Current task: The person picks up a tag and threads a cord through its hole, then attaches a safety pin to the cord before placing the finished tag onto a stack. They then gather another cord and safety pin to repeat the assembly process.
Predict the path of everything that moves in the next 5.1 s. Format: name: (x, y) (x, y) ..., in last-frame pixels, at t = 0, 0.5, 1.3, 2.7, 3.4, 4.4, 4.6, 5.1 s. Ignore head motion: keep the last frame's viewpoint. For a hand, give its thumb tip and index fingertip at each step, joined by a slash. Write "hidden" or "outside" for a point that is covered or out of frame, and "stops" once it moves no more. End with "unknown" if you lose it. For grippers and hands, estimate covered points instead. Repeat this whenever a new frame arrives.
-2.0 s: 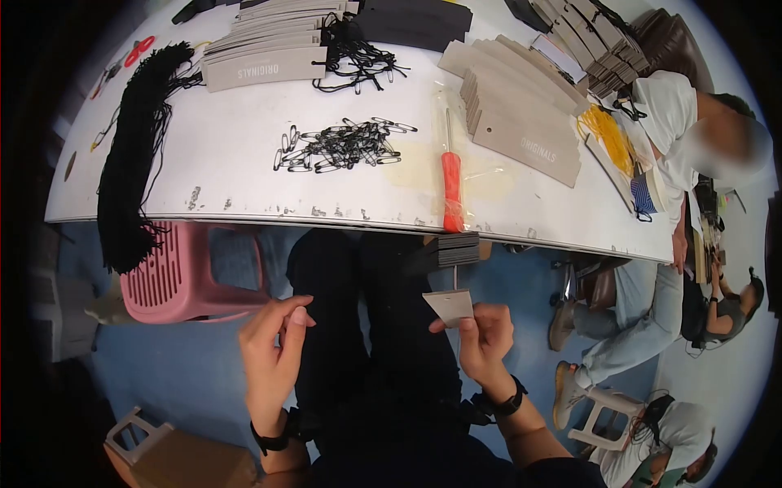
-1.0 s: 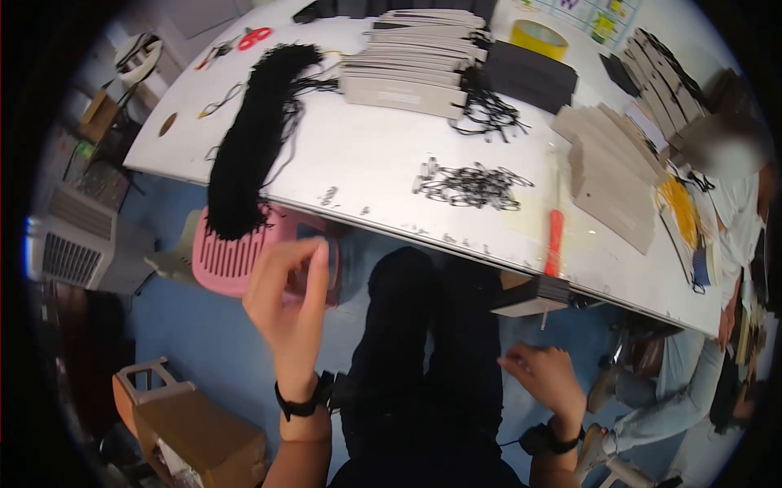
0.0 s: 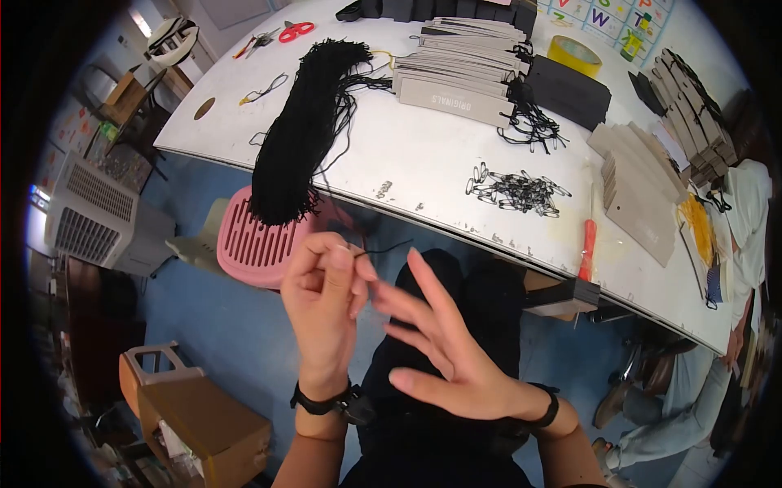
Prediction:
black cord: (348, 226) (361, 222) (350, 247) (404, 334) (473, 361) (475, 356) (484, 347) (475, 348)
left hand: (335, 245)/(343, 247) (373, 258)/(386, 262) (345, 264)/(354, 272) (319, 244)/(337, 244) (470, 347)/(474, 308) (471, 340)/(483, 332) (476, 336)/(490, 339) (467, 343)/(473, 349)
right hand: (396, 376)/(416, 255) (408, 324)/(407, 234) (390, 316)/(389, 308) (511, 408)/(511, 407) (477, 369)/(487, 357) (480, 364)/(486, 361) (483, 363)/(486, 360) (479, 350)/(488, 350)

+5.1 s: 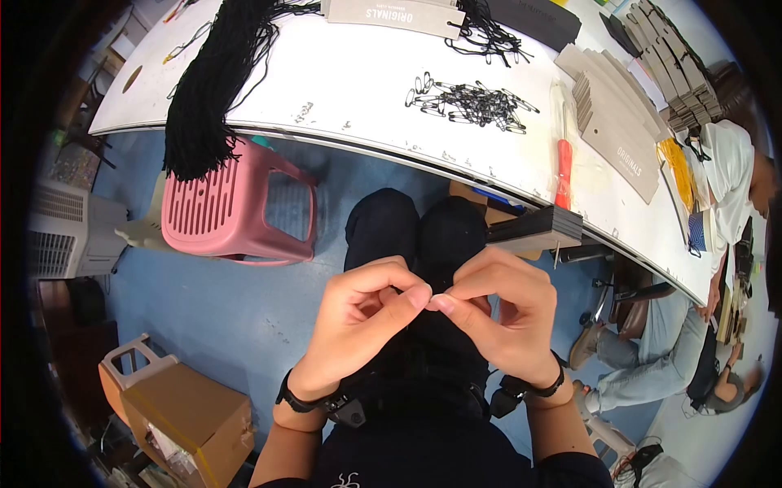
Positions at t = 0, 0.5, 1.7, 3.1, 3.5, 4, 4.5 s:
black cord: (431, 299) (429, 302) (419, 293) (416, 295) (413, 291) (392, 304) (398, 296)
left hand: (421, 293)/(429, 299) (416, 299)/(426, 300) (409, 292)/(411, 299) (406, 294)/(409, 294) (336, 268)/(342, 247) (383, 295)/(407, 301) (386, 302)/(384, 289)
right hand: (437, 301)/(448, 300) (425, 313)/(441, 297) (431, 306)/(430, 288) (428, 306)/(428, 283) (438, 303)/(441, 292) (415, 315)/(410, 305) (419, 306)/(418, 293)

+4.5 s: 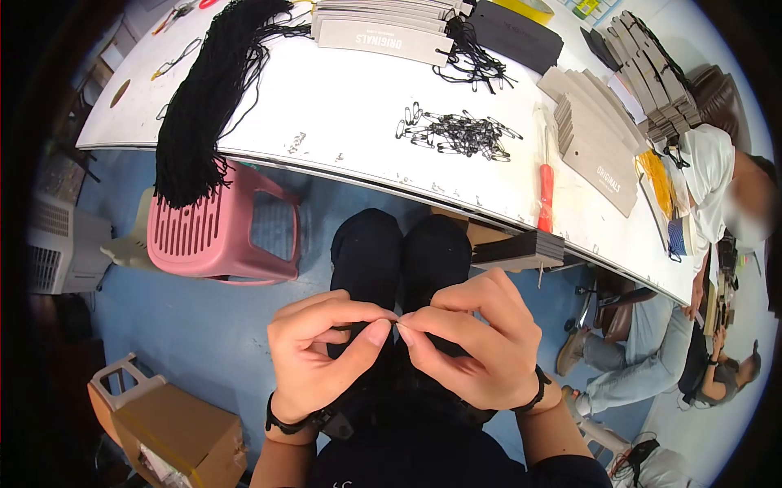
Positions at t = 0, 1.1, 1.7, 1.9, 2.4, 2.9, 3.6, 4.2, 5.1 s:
black cord: (395, 321) (313, 274) (319, 264) (321, 266) (336, 257) (348, 266) (353, 275) (349, 278) (401, 285)
black safety pin: hidden hidden hidden hidden (487, 142) (425, 238) (417, 249) (406, 273) (422, 283)
left hand: (383, 327)/(380, 315) (350, 257)/(347, 242) (354, 249)/(354, 234) (356, 251)/(355, 236) (371, 243)/(370, 230) (387, 253)/(385, 243) (396, 264)/(392, 250) (391, 268)/(389, 255) (391, 289)/(388, 282)
right hand: (414, 329)/(415, 318) (480, 162)/(480, 155) (482, 153)/(492, 150) (485, 153)/(493, 152) (499, 152)/(510, 155) (421, 260)/(474, 277) (416, 272)/(457, 276) (413, 292)/(430, 268) (432, 286)/(439, 277)

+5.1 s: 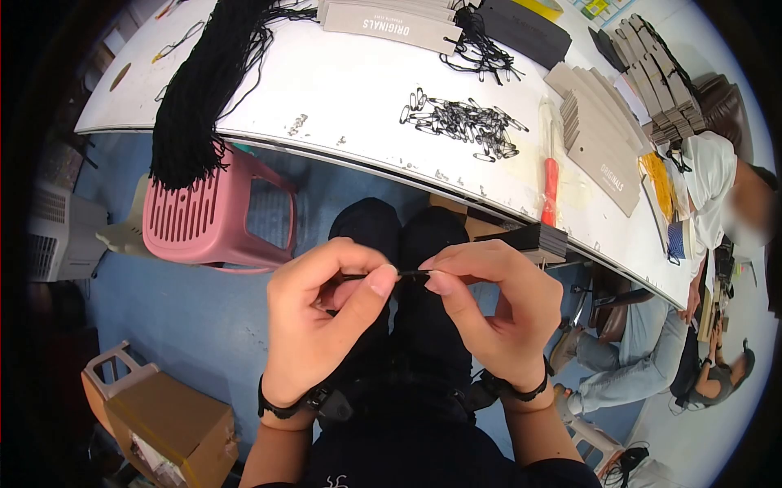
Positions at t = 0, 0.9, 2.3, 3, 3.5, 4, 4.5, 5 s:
black cord: (401, 274) (380, 270) (395, 284) (418, 263) (392, 261) (399, 282) (400, 277) (396, 265)
left hand: (390, 278)/(388, 271) (371, 256)/(381, 260) (396, 298)/(395, 291) (413, 282)/(411, 273) (392, 269)/(394, 267) (396, 292)/(400, 287) (401, 294)/(402, 282) (392, 275)/(400, 264)
right hand: (433, 276)/(441, 267) (401, 285)/(401, 276) (401, 288)/(406, 280) (427, 257)/(427, 255) (410, 260)/(411, 257) (404, 270)/(408, 265) (412, 274)/(412, 268) (409, 278)/(408, 260)

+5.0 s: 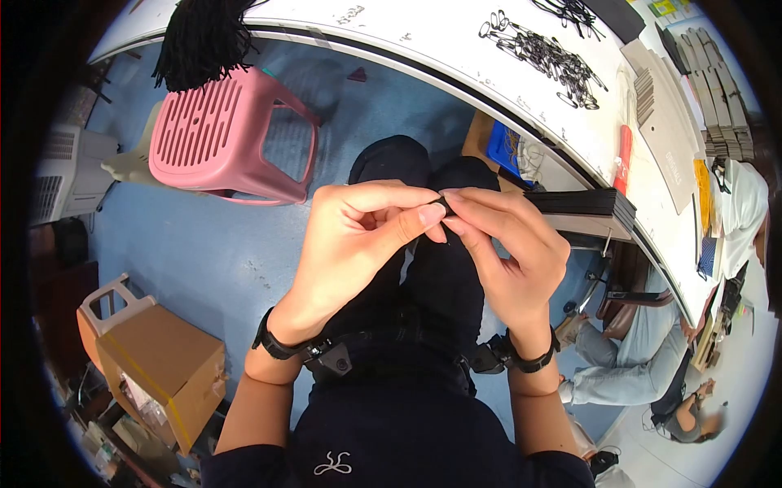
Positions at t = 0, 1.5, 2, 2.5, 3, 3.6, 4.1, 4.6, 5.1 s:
black cord: (440, 204) (445, 204) (444, 207) (442, 213) (427, 213) (424, 230) (419, 230) (450, 259) (433, 281)
left hand: (435, 215)/(445, 204) (433, 215)/(435, 202) (426, 207)/(439, 198) (426, 213)/(437, 202) (398, 196)/(411, 155) (408, 203)/(406, 147) (398, 198)/(366, 130) (409, 252)/(421, 234) (363, 236)/(368, 204)
right hand: (452, 223)/(457, 200) (452, 213)/(460, 200) (450, 214)/(466, 199) (448, 221)/(459, 209) (450, 222)/(459, 214) (435, 251)/(447, 247) (436, 275)/(454, 275) (498, 281)/(513, 280) (487, 310)/(501, 311)

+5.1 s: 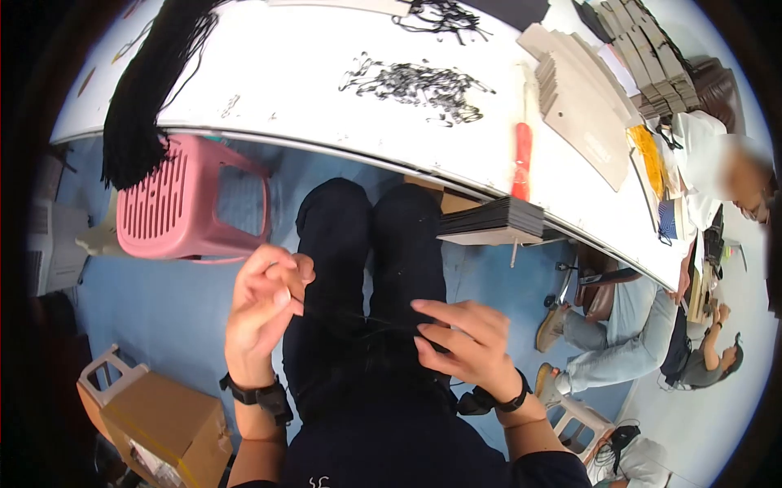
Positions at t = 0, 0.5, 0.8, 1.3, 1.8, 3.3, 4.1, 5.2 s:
black cord: (360, 318) (351, 301) (406, 288) (505, 263) (502, 279) (494, 256) (465, 299) (406, 306)
left hand: (288, 291)/(289, 261) (324, 285)/(320, 262) (465, 332)/(475, 321) (497, 257)/(512, 272) (488, 262)/(506, 267) (480, 237)/(499, 224) (438, 323)/(471, 306) (405, 314)/(403, 302)
right hand: (426, 334)/(437, 333) (576, 222)/(596, 201) (453, 365)/(436, 316) (499, 267)/(479, 271) (502, 276)/(479, 283) (483, 255)/(467, 263) (453, 329)/(458, 329) (425, 308)/(414, 283)

